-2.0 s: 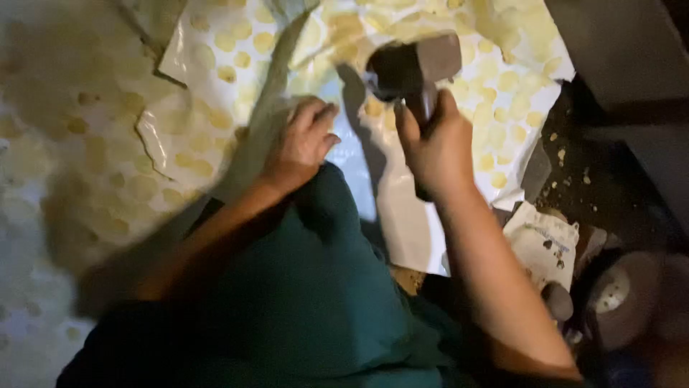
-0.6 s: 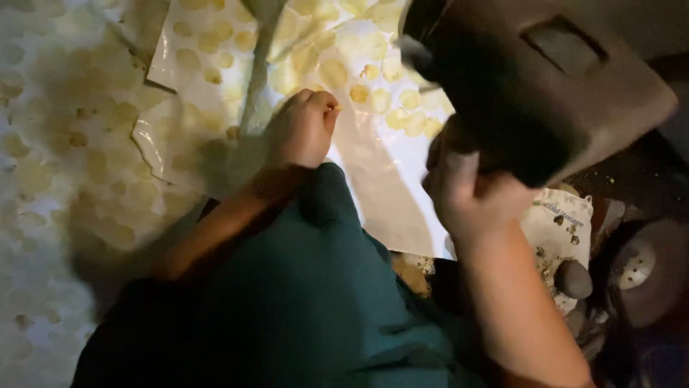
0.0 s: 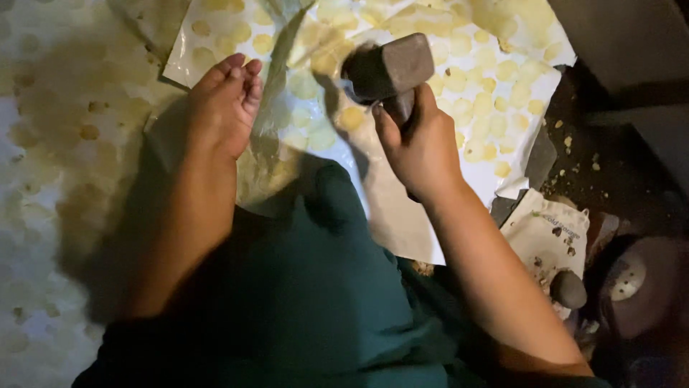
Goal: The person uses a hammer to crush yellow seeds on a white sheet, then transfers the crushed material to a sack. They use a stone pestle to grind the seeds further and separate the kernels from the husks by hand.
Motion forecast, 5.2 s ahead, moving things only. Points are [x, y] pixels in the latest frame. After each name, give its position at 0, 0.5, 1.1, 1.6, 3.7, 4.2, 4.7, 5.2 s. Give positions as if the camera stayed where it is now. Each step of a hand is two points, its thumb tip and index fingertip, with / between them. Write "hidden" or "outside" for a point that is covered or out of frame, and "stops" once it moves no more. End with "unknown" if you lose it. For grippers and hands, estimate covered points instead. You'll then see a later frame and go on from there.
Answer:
square-headed hammer: [390, 69] [417, 178] [580, 201] [569, 173] [495, 176] [494, 176] [470, 159] [485, 142]
white plastic sheet with yellow discs: [371, 129] [371, 129] [371, 129] [371, 129] [384, 128] [400, 124] [402, 66] [395, 83]
left hand: [241, 71]/[241, 59] [383, 113]/[394, 103] [491, 178]/[490, 173] [429, 107]/[434, 95] outside [419, 150]/[427, 101] [438, 134]/[447, 84] [437, 169]/[444, 125]
right hand: [382, 113]/[403, 107] [414, 211]/[433, 197] [516, 219]/[526, 226] [543, 193]/[552, 209] [561, 159]/[560, 168] [477, 196]/[494, 197] [458, 185]/[472, 184] [492, 199]/[473, 210]

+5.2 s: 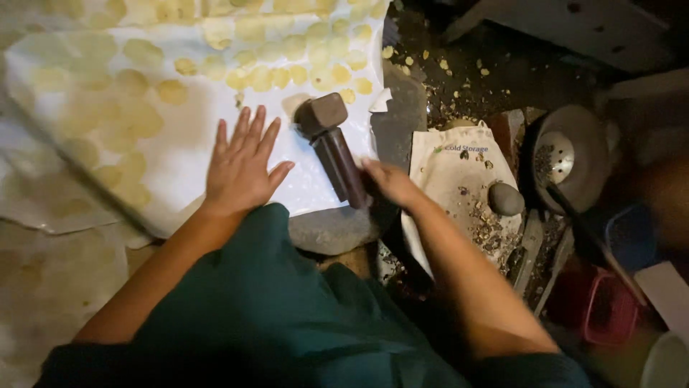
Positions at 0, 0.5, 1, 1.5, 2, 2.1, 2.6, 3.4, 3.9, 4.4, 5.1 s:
white plastic sheet with yellow discs: [226, 102] [224, 103] [209, 72] stops
perforated ladle with wooden handle: [554, 157] [554, 157] [554, 157] [554, 157] [554, 157] [554, 157] [554, 157] [578, 160] [564, 164] stops
handful of seeds with yellow kernels: hidden hidden hidden hidden hidden hidden hidden hidden hidden [535, 156] [504, 188]
left hand: [292, 167]/[276, 122] [250, 128]/[245, 110] [151, 191]/[163, 176] [77, 302]/[95, 254] [112, 219]/[111, 221] [101, 185]/[95, 188] [439, 218]/[440, 206] [488, 212]/[481, 204] [488, 269]/[477, 258] [496, 222]/[487, 220] [482, 211]/[482, 208]
right hand: [355, 167]/[357, 181] [568, 319]/[578, 300] [578, 352]/[578, 335] outside [543, 268]/[546, 258] [514, 234]/[507, 214] [507, 247]/[512, 246] [617, 264]/[605, 252] [547, 174]/[560, 167] [531, 165]/[536, 159] [502, 213]/[516, 181]

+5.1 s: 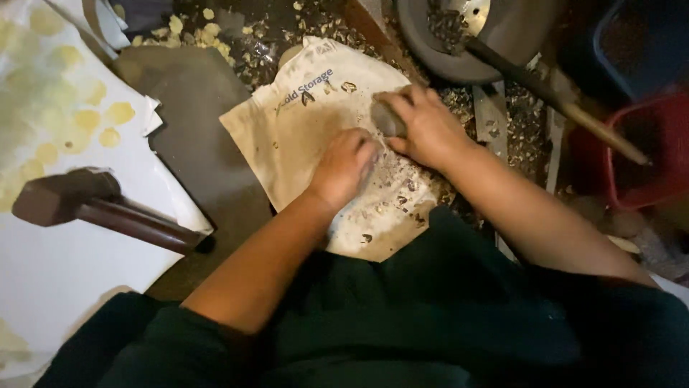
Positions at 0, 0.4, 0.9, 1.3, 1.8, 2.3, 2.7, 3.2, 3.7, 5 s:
round grey stone: [390, 116] [416, 145] [394, 144] [391, 163] [387, 137] [372, 142] [377, 130] [370, 146] [368, 134] [358, 131]
handful of seeds with yellow kernels: [398, 104] [373, 153] [356, 145] [367, 153] [348, 145] [341, 150] [339, 143] [354, 158] stops
left hand: [373, 155]/[374, 149] [371, 155]/[370, 150] [353, 153]/[356, 143] [362, 154]/[357, 146] [344, 154]/[344, 145] [344, 155]/[338, 135] [338, 149]/[336, 143] [347, 151]/[342, 144] [327, 148]/[329, 137] [321, 146]/[320, 132]
right hand: [390, 148]/[385, 99] [406, 159]/[418, 130] [384, 158]/[391, 128] [386, 171]/[394, 146] [377, 152]/[386, 123] [360, 160]/[364, 126] [367, 143]/[378, 118] [370, 167]/[367, 136] [359, 140]/[370, 111] [354, 151]/[355, 119]

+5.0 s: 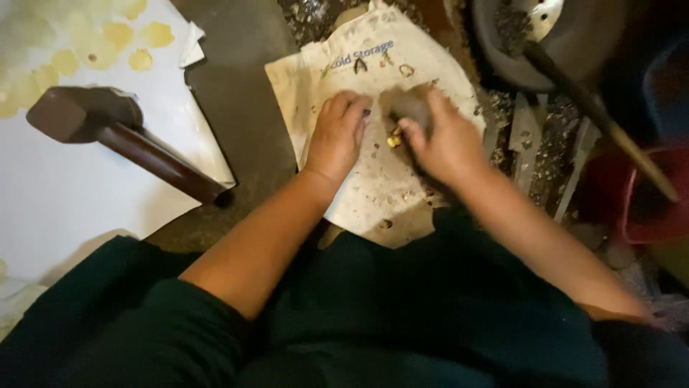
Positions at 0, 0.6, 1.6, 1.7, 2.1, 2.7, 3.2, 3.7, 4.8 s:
round grey stone: [409, 109] [401, 93] [426, 84] stops
handful of seeds with yellow kernels: [394, 138] [394, 138] [394, 138] [394, 138] [394, 138] [394, 138] [394, 138] [399, 136] [267, 60]
left hand: [366, 116]/[370, 101] [362, 124]/[351, 86] [367, 126]/[362, 91] [374, 129]/[369, 97] [384, 112]/[383, 105] [381, 123]/[387, 115] [376, 138]/[386, 127] [392, 138]/[391, 130] outside/[291, 31]
right hand: [406, 129]/[414, 95] [396, 116]/[408, 81] [401, 121]/[401, 109] [393, 132]/[395, 116] [431, 130]/[426, 124] [409, 143]/[408, 129] [405, 140]/[403, 130] [422, 137]/[420, 134] [436, 160]/[419, 112]

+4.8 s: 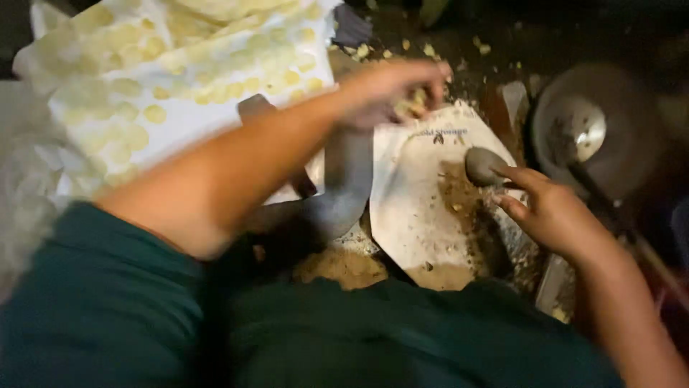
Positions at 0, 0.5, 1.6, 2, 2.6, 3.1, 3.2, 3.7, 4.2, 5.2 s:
square-headed hammer: [261, 112] [264, 121] [325, 45] [284, 79] [260, 2] [260, 51] [261, 76] [251, 17] [236, 69] [226, 98]
handful of seeds with yellow kernels: [411, 106] hidden hidden [237, 102] [227, 106] [218, 110] [217, 111] [224, 103] hidden hidden
left hand: [443, 73]/[434, 94] [241, 113]/[245, 106] [273, 105]/[270, 98] [242, 108]/[238, 99] [256, 101]/[253, 99] [224, 112]/[219, 102] [223, 113]/[216, 105] [223, 104]/[218, 101] [202, 127]/[187, 114] [181, 121]/[168, 106]
right hand: [498, 201]/[492, 167] [266, 151]/[284, 136] [312, 104]/[333, 94] [283, 103]/[309, 100] [258, 46]/[275, 49] [259, 86]/[283, 81] [262, 103]/[280, 94] [252, 80]/[263, 75] [234, 100]/[255, 93] [235, 126]/[253, 114]

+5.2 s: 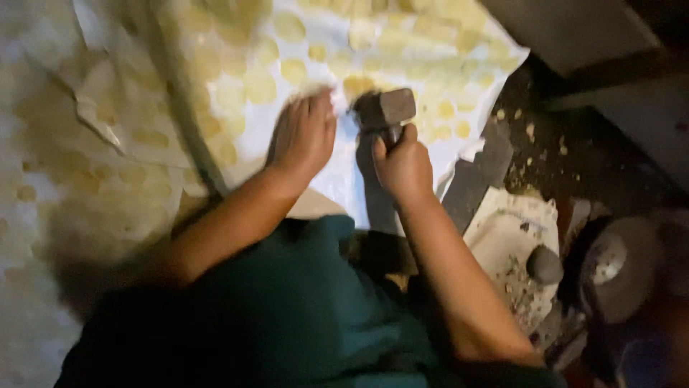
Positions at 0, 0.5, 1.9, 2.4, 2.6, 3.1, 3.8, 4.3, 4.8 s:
square-headed hammer: [384, 109] [426, 79] [388, 54] [431, 18] [399, 34] [359, 40] [333, 80] [333, 55] [357, 150]
left hand: [333, 114]/[332, 92] [324, 134]/[326, 125] [310, 131]/[304, 123] [310, 96]/[317, 71] [294, 94]/[297, 66] [284, 113]/[285, 106] [282, 118]/[287, 116] [283, 116]/[286, 118] [293, 126]/[293, 117]
right hand: [377, 142]/[399, 139] [399, 110]/[419, 109] [372, 103]/[392, 97] [407, 59]/[429, 83] [375, 91]/[384, 83] [343, 83]/[362, 77] [339, 113]/[358, 107] [337, 94]/[354, 93] [355, 188]/[376, 174]

